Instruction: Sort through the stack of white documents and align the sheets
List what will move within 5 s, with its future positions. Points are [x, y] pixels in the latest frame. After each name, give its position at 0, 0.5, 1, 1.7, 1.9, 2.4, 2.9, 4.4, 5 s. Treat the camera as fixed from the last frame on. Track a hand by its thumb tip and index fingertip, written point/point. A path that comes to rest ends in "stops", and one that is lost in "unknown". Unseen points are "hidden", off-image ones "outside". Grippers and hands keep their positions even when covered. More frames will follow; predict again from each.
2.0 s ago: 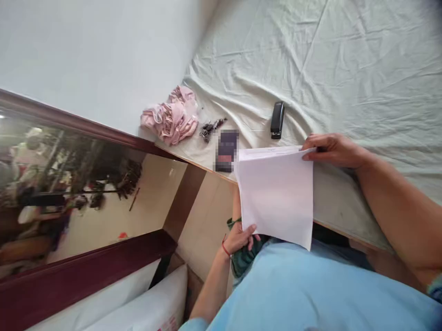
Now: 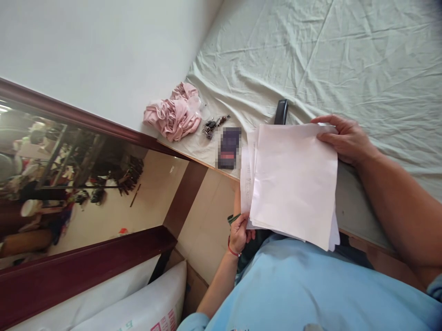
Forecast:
left hand: [249, 217]/[254, 217] [251, 217]/[257, 223] [254, 218]/[255, 225] [247, 214]/[243, 221] [245, 214]/[242, 219] [248, 214]/[243, 216] [249, 215]/[249, 212] [250, 216]/[252, 222] [245, 214]/[251, 219]
right hand: [315, 139]/[311, 123] [309, 143]/[305, 127] [307, 145]/[301, 130] [307, 143]/[308, 140] [312, 139]/[313, 137] [314, 142]/[313, 140] [313, 140]/[315, 137] [311, 145]/[308, 137] [315, 133]/[316, 134]

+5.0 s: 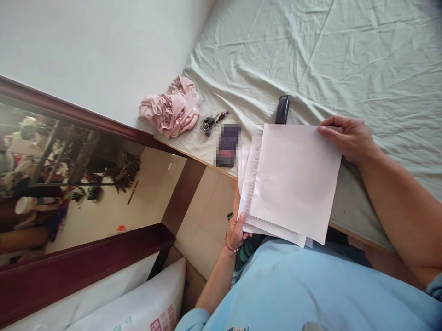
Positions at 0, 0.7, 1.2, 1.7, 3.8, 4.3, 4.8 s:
stack of white documents: [290, 184] [291, 184] [292, 183] [291, 183] [287, 186] [281, 188] [291, 178]
left hand: [245, 213]/[250, 217] [249, 213]/[245, 207] [251, 216]/[253, 212] [251, 215]/[252, 214] [251, 215]/[254, 213] [251, 214]/[253, 208] [250, 215]/[249, 203]

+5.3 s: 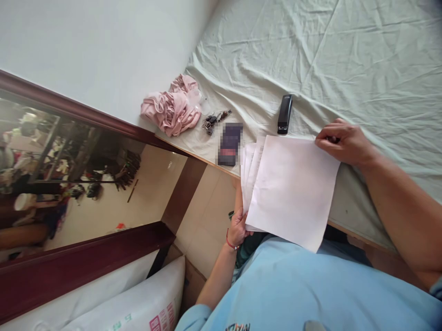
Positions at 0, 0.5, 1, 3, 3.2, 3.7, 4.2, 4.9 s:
left hand: [251, 213]/[253, 213] [251, 213]/[251, 214] [250, 211]/[253, 212] [251, 213]/[252, 217] [248, 211]/[251, 211] [254, 213]/[254, 213] [251, 212]/[251, 213] [240, 210]/[246, 215]
right hand: [317, 140]/[318, 146] [310, 145]/[309, 143] [326, 153]/[325, 155] [347, 165]/[341, 164] [341, 161]/[335, 161] [345, 165]/[338, 166] [311, 150]/[308, 151] [308, 145]/[309, 147]

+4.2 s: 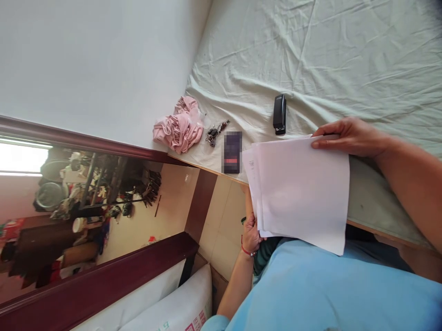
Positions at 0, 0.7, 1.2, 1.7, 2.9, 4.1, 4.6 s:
stack of white documents: [299, 191] [296, 189] [292, 187] [293, 191] [289, 186] [289, 194] [285, 193]
left hand: [261, 216]/[263, 217] [251, 215]/[259, 219] [248, 217]/[262, 223] [253, 215]/[258, 221] [265, 224]/[263, 224] [253, 216]/[261, 225] [252, 216]/[262, 228]
right hand: [310, 147]/[309, 148] [308, 141]/[310, 142] [310, 141]/[306, 135] [304, 145]/[301, 140] [303, 142]/[298, 128] [297, 145]/[293, 147] [288, 142]/[279, 147]

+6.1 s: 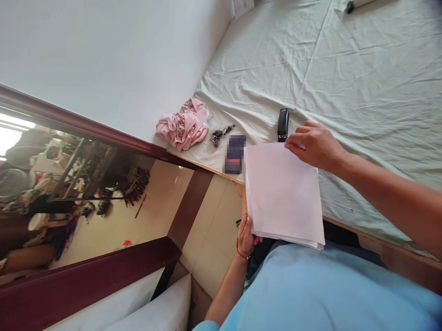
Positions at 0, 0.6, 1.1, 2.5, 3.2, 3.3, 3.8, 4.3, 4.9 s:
stack of white documents: [284, 194] [284, 198] [292, 205] [311, 204] [317, 201] stops
left hand: [251, 216]/[255, 224] [255, 219]/[257, 221] [260, 211]/[260, 220] [270, 161]/[271, 168] [284, 163]/[278, 174] [286, 164]/[280, 171] [289, 165]/[284, 169] [286, 167]/[281, 174] [285, 166]/[278, 177]
right hand: [287, 143]/[286, 151] [288, 149]/[279, 147] [281, 157]/[280, 159] [284, 150]/[278, 156] [282, 151]/[275, 155] [284, 149]/[276, 152] [286, 153]/[281, 150] [285, 157]/[277, 152] [281, 161]/[274, 155]

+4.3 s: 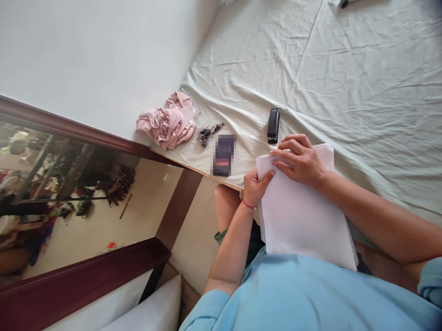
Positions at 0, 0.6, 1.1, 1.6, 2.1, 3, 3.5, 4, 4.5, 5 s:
left hand: [275, 172]/[270, 178] [274, 171]/[267, 181] [273, 171]/[266, 180] [260, 169]/[265, 174] [262, 167]/[262, 178] [265, 167]/[261, 180] [261, 165]/[261, 176] [262, 166]/[262, 176] [264, 164]/[264, 174] [261, 164]/[263, 164]
right hand: [274, 161]/[266, 156] [270, 165]/[263, 158] [273, 162]/[270, 162] [274, 158]/[272, 160] [277, 152]/[276, 155] [278, 151]/[273, 154] [274, 152]/[270, 156] [273, 156]/[263, 156] stops

